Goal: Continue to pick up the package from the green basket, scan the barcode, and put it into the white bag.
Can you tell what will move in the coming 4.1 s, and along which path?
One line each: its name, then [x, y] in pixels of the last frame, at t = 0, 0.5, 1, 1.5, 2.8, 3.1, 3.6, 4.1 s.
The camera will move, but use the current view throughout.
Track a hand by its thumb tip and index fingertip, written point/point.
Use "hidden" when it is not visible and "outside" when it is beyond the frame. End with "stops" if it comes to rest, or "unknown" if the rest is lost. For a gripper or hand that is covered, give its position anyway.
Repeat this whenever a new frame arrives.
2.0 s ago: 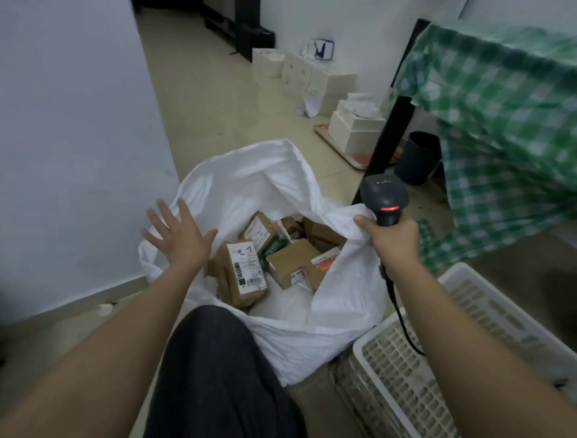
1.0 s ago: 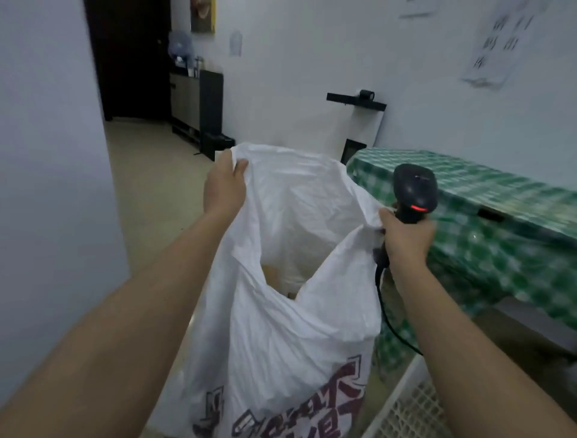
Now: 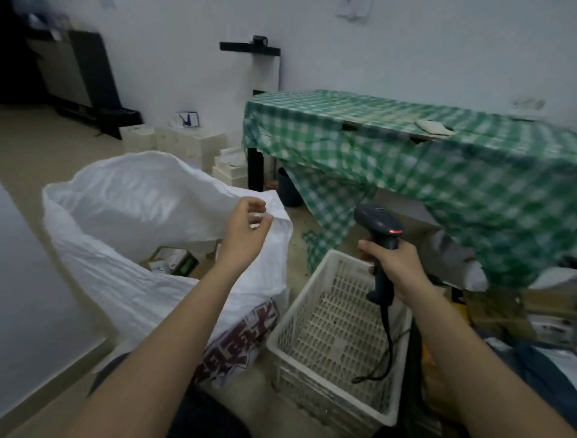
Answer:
black barcode scanner: [380, 228] [494, 360] outside [572, 409] [427, 319] [422, 303] [429, 301] [432, 288]
dark blue plastic mailer: hidden outside outside [544, 370] [352, 293] [353, 276] [354, 274] [355, 262]
left hand: [269, 212]/[265, 205] [421, 320]/[417, 313] [524, 387]/[499, 382] [481, 364]/[485, 344] [333, 300]/[313, 281] [334, 289]/[313, 270] [336, 287]/[317, 268] [334, 278]/[315, 259]
right hand: [360, 241]/[365, 241] [468, 362]/[473, 364] [558, 417]/[566, 421] [533, 401]/[543, 406] [402, 322]/[412, 317] [404, 313]/[408, 320] [411, 315]/[413, 326] [408, 297]/[412, 307]

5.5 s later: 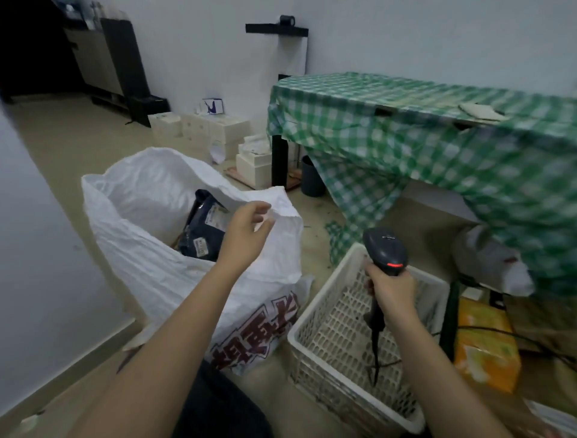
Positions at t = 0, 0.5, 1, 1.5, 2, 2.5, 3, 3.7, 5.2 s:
black barcode scanner: [386, 255] [550, 386] outside outside [525, 410] [397, 358] [373, 347] [364, 341] [382, 313]
long brown cardboard box: [532, 415] [532, 415] [557, 436] [563, 429] [496, 378] [365, 337] [346, 350] [334, 355] [330, 300]
left hand: [272, 216]/[270, 205] [447, 313]/[443, 302] [495, 419]/[471, 379] [498, 437]/[470, 388] [431, 390]/[416, 339] [331, 368]/[310, 325] [310, 385]/[296, 342] [325, 382]/[310, 360] [314, 342]/[306, 306]
right hand: [366, 268]/[369, 272] [514, 385]/[524, 391] [558, 437]/outside outside [490, 399]/[505, 403] [373, 358]/[379, 370] [353, 353]/[367, 348] [352, 358]/[359, 357] [376, 336]/[393, 348]

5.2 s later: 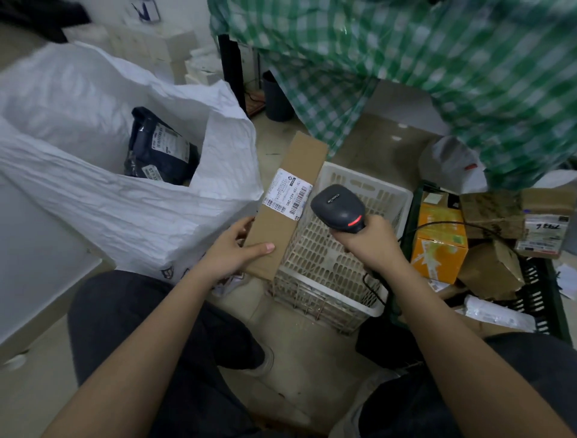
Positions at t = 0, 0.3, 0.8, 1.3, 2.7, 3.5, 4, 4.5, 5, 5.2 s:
black barcode scanner: [340, 211] [292, 152] [228, 110] [234, 102] [464, 239] [488, 252] [490, 258] [435, 234] [359, 250] [350, 249]
long brown cardboard box: [287, 204] [220, 161] [53, 99] [54, 130] hidden hidden hidden [176, 174] stops
orange and yellow box: [439, 242] [439, 242] [439, 242] [439, 242] [439, 242] [446, 235] [439, 245] [373, 240] [313, 261] [303, 268]
left hand: [274, 246]/[264, 215] [192, 195]/[171, 162] [15, 135]/outside [0, 122]/outside [396, 213]/[387, 202] [455, 240]/[413, 228] [443, 226]/[401, 226] [367, 205]/[344, 207] [288, 228]/[290, 235] [292, 242]/[279, 254]
right hand: [334, 233]/[351, 242] [282, 175]/[293, 183] [216, 133]/[226, 140] [222, 126]/[228, 131] [438, 247]/[442, 249] [463, 250]/[465, 249] [460, 252]/[461, 256] [411, 240]/[419, 236] [345, 263]/[356, 263] [334, 263]/[345, 258]

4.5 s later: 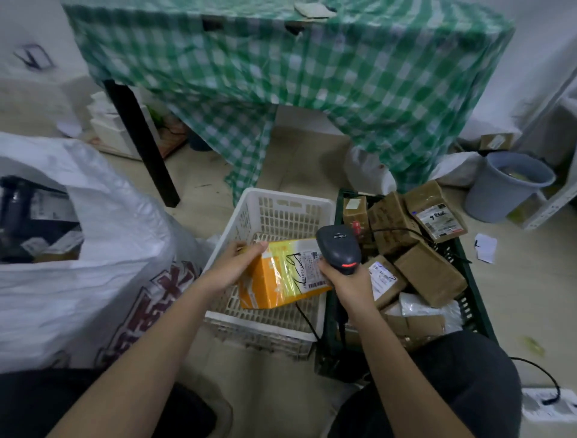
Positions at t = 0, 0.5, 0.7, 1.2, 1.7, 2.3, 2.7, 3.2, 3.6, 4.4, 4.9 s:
black barcode scanner: [340, 252] [278, 283] [270, 283] [268, 291] [276, 274] [255, 268] [255, 264] [169, 189] [80, 166] [126, 166] [119, 152]
orange and yellow box: [284, 272] [237, 306] [229, 316] [237, 329] [238, 316] [224, 253] [224, 253] [73, 184] outside [54, 185] [55, 186]
left hand: [267, 240]/[253, 242] [195, 281]/[204, 285] [202, 295]/[195, 309] [228, 345]/[228, 338] [218, 320]/[197, 298] [206, 265]/[184, 256] [203, 266]/[181, 254] outside outside [19, 190]/outside [52, 185]/[46, 170]
right hand: [319, 264]/[327, 257] [266, 300]/[278, 297] [256, 303]/[268, 293] [254, 308]/[268, 299] [259, 287]/[268, 293] [251, 293]/[262, 304] [251, 288]/[260, 300] [153, 211]/[156, 211] [72, 196]/[74, 197] [115, 189]/[124, 187] [109, 178]/[112, 173]

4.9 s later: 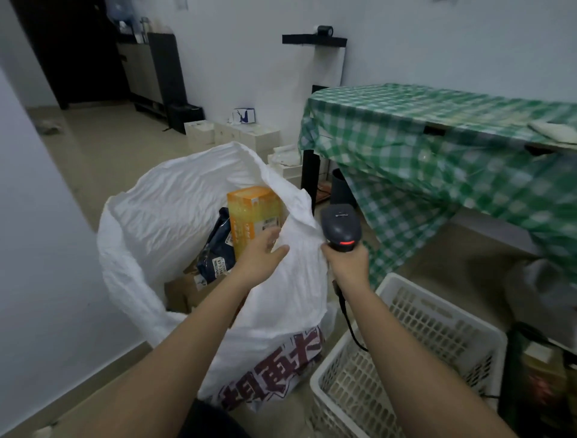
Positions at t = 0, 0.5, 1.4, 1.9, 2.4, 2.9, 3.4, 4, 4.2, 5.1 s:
black barcode scanner: [342, 230] [511, 324] outside outside outside [491, 428] [444, 421] outside outside [426, 433]
left hand: [288, 243]/[283, 226] [446, 288]/[449, 290] outside outside outside [429, 413]/[403, 365] [371, 404]/[344, 367] outside/[331, 401] [352, 429]/[337, 411] [368, 430]/[354, 414]
right hand: [324, 249]/[329, 246] [476, 332]/[484, 332] outside outside outside outside outside outside outside outside

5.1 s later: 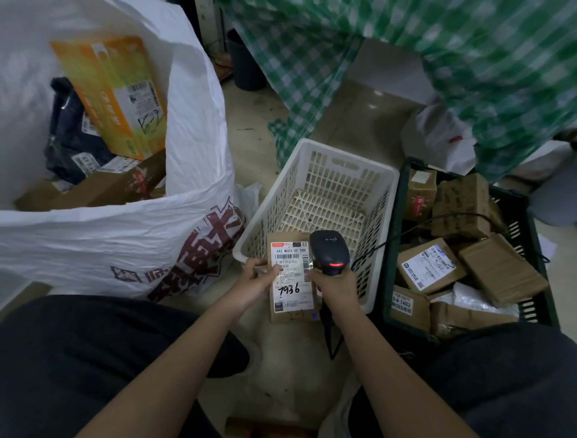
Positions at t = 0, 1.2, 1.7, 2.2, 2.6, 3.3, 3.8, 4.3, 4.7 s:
black barcode scanner: [329, 254] [370, 225] [407, 199] [314, 67] [358, 124] [520, 223] [514, 197] [513, 176] [443, 204]
cardboard box marked 7936: [292, 276] [315, 204] [327, 186] [61, 14] hidden hidden hidden hidden [120, 136]
cardboard box with black print: [461, 207] [461, 207] [461, 207] [461, 207] [461, 207] [461, 207] [472, 202] [460, 180] [378, 200]
left hand: [282, 268]/[271, 262] [319, 214]/[296, 192] [321, 203]/[304, 176] [27, 28]/outside [66, 31]/[59, 3] [445, 194]/[436, 185] [476, 198]/[462, 192] [475, 182]/[443, 167] [384, 197]/[360, 185]
right hand: [307, 276]/[314, 266] [356, 248]/[358, 254] [375, 220]/[381, 227] [270, 99]/[289, 108] [325, 144]/[335, 155] [487, 226]/[487, 231] [496, 199]/[499, 200] [480, 187]/[483, 184] [407, 214]/[413, 208]

